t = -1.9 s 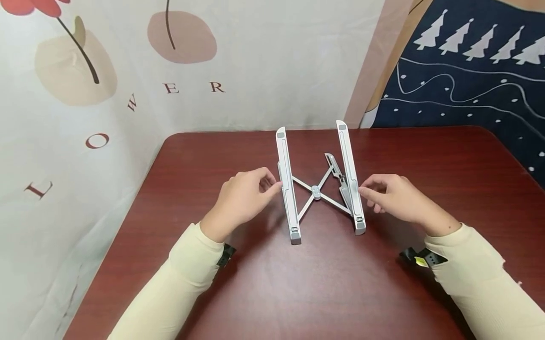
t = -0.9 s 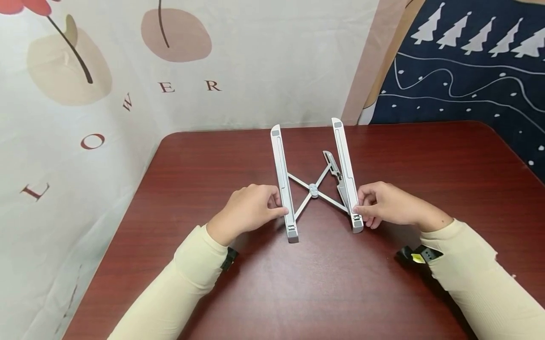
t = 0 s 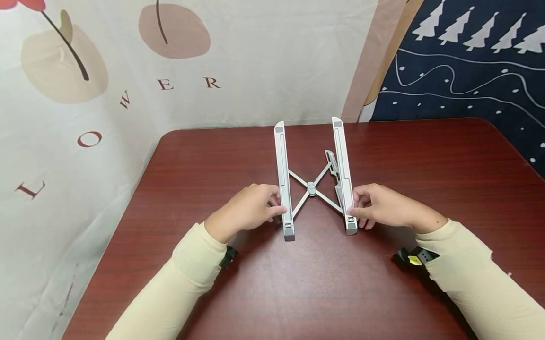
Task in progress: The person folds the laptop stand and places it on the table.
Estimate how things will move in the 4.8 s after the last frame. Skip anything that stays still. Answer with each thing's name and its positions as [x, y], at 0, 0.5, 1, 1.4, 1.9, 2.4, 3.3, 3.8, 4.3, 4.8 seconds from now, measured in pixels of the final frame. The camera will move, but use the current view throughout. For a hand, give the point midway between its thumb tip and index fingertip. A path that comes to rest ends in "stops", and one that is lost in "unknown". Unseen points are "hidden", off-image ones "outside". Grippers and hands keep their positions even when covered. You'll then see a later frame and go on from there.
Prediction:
right hand: [344, 214] [342, 218] [340, 219] [340, 219] [338, 219] [337, 221] [336, 221] stops

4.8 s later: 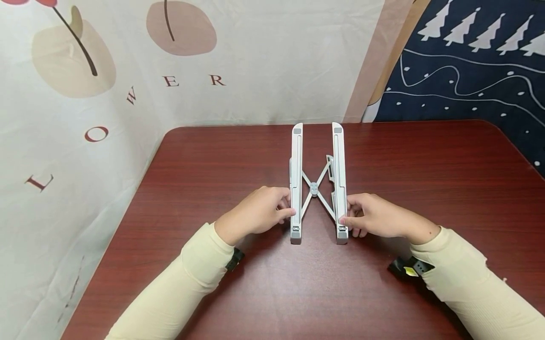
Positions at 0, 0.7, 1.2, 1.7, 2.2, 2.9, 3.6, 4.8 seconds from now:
left hand: [285, 212] [287, 213] [288, 214] [288, 214] [289, 214] [289, 214] [292, 217] [296, 221]
right hand: [335, 223] [333, 224] [333, 226] [332, 226] [332, 227] [330, 227] [328, 228] [323, 231]

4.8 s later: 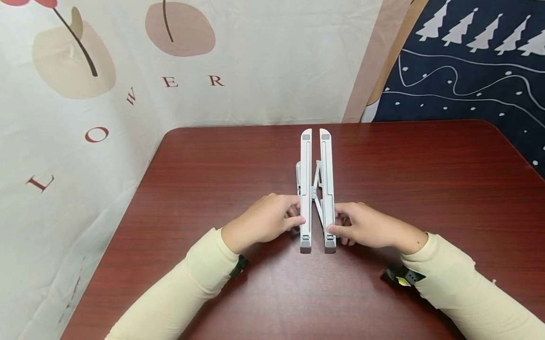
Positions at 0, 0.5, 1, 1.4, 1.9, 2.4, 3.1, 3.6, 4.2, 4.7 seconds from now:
left hand: [294, 221] [296, 222] [298, 225] [298, 226] [299, 226] [300, 227] [301, 227] [301, 231] stops
right hand: [321, 231] [319, 232] [317, 234] [317, 235] [316, 235] [313, 235] [313, 235] [319, 234] [325, 212] [330, 158]

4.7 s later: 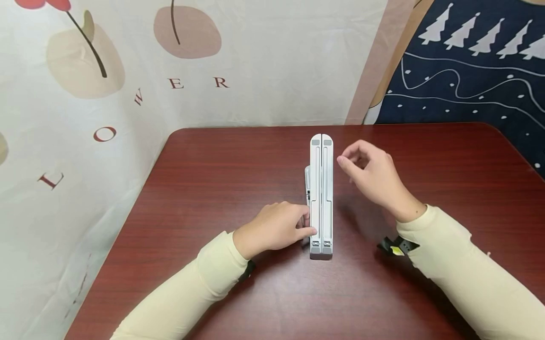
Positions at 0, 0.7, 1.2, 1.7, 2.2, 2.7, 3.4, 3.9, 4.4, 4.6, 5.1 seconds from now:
silver folding laptop stand: [320, 196] [320, 196] [320, 196] [319, 197] [319, 197] [320, 196] [320, 196] [320, 197] [317, 195] [314, 192] [309, 187]
left hand: [303, 233] [303, 232] [302, 232] [302, 233] [304, 232] [304, 230] [303, 228] [299, 227] [292, 221] [288, 217] [281, 206]
right hand: [333, 159] [318, 137] [315, 141] [313, 142] [312, 141] [314, 141] [316, 141] [323, 141] [330, 141] [332, 141] [336, 142]

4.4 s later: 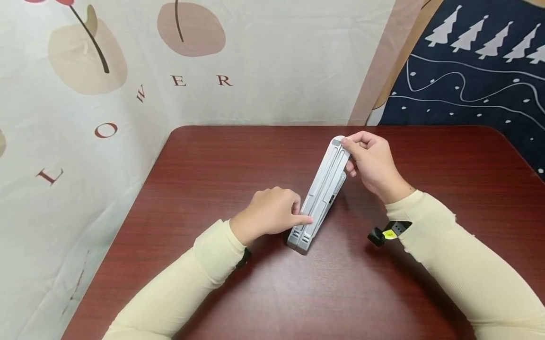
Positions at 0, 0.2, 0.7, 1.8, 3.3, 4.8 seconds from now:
silver folding laptop stand: [320, 195] [318, 193] [313, 188] [315, 178] stops
left hand: [295, 221] [291, 217] [284, 207] [279, 182] stops
right hand: [335, 142] [337, 141] [341, 142] [352, 147] [345, 173] [346, 182]

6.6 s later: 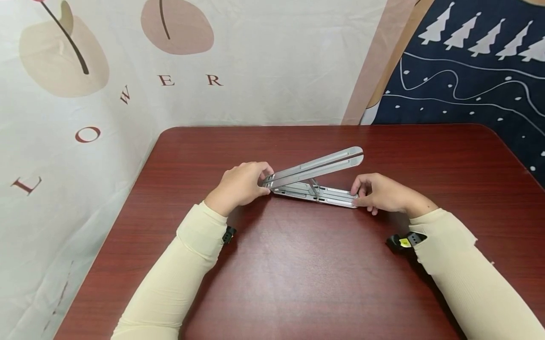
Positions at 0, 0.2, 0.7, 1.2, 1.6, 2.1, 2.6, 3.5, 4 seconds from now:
silver folding laptop stand: [314, 181] [314, 182] [314, 183] [314, 184] [315, 185] [316, 186] [314, 188] [313, 193] [314, 195]
left hand: [264, 184] [263, 182] [263, 179] [264, 177] [265, 175] [267, 172] [269, 170] [274, 166] [279, 165]
right hand: [347, 200] [347, 202] [346, 205] [344, 208] [344, 212] [341, 215] [336, 219] [329, 230] [325, 233]

